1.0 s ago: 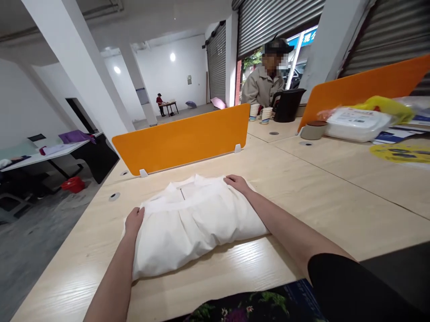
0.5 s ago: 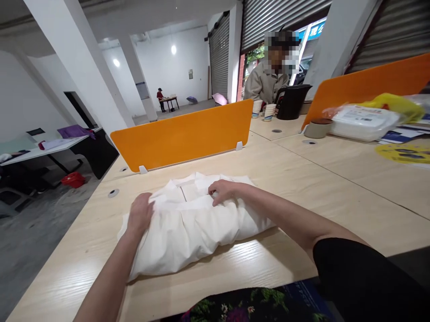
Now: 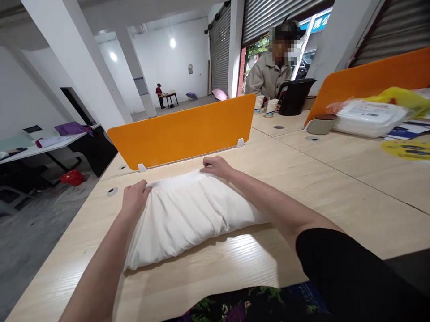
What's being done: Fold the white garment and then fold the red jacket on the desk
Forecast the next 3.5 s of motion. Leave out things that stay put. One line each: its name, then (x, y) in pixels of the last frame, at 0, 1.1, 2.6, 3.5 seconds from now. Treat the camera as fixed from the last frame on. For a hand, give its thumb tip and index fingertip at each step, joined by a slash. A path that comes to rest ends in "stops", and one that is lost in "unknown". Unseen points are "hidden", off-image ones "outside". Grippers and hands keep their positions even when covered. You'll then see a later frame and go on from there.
left hand: (150, 189)/(147, 192) (158, 197)/(156, 201) (187, 217)/(184, 206) (146, 226)/(143, 214)
right hand: (203, 171)/(208, 171) (238, 177)/(241, 180) (203, 213)/(196, 202) (224, 189)/(224, 179)

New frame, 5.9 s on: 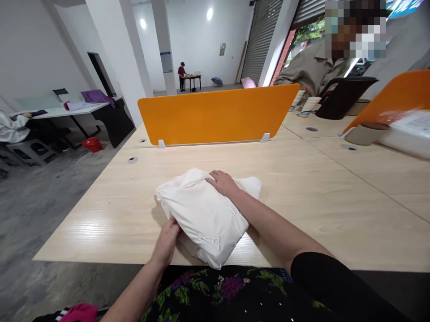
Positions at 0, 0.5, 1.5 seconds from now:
white garment: (204, 215) (201, 204) (207, 206)
left hand: (182, 219)/(187, 212) (172, 189)/(161, 182) (199, 225)/(203, 213)
right hand: (207, 178)/(207, 175) (218, 174)/(217, 168) (202, 184)/(200, 172)

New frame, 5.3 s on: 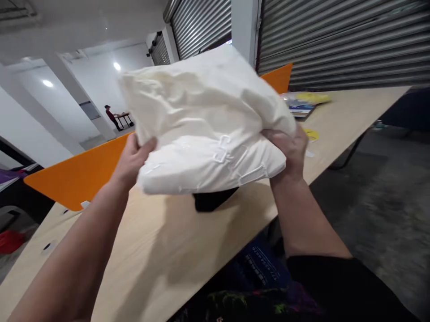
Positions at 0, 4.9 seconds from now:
white garment: (205, 125) (259, 183)
left hand: (151, 144)/(144, 135) (111, 300)/(117, 289)
right hand: (263, 131)/(263, 125) (242, 139)/(253, 125)

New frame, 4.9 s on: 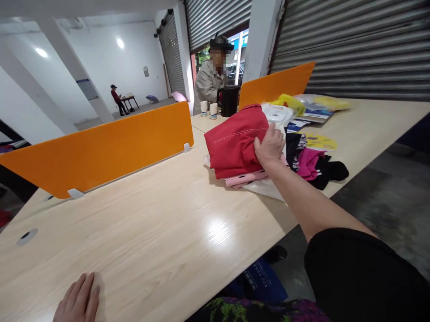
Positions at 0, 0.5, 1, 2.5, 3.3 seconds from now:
red jacket: (235, 141) (225, 142) (114, 278) (129, 239) (131, 238)
left hand: (92, 302)/(100, 288) (90, 297)/(94, 277) outside/(70, 294) (104, 242)/(99, 237) (84, 245)/(95, 234)
right hand: (256, 138)/(271, 124) (218, 145)/(219, 140) (154, 258)/(142, 242) (160, 202)/(167, 203) (161, 204)/(171, 204)

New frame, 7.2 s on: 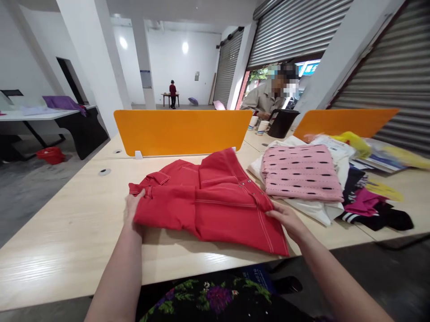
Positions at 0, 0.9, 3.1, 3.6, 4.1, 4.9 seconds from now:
red jacket: (208, 204) (197, 209) hidden (196, 222) (190, 220) (198, 219)
left hand: (146, 190)/(144, 189) (145, 195)/(138, 202) unknown
right hand: (264, 214)/(257, 209) (190, 197)/(198, 201) unknown

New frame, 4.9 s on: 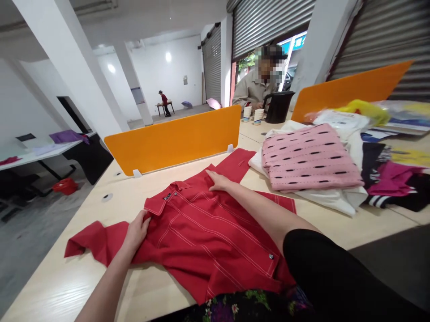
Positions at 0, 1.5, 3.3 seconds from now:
red jacket: (205, 231) (188, 225) (194, 226)
left hand: (147, 219)/(149, 217) (139, 255)/(143, 244) (202, 227)/(199, 212)
right hand: (209, 188)/(205, 172) (257, 205)/(257, 210) (195, 194)/(188, 191)

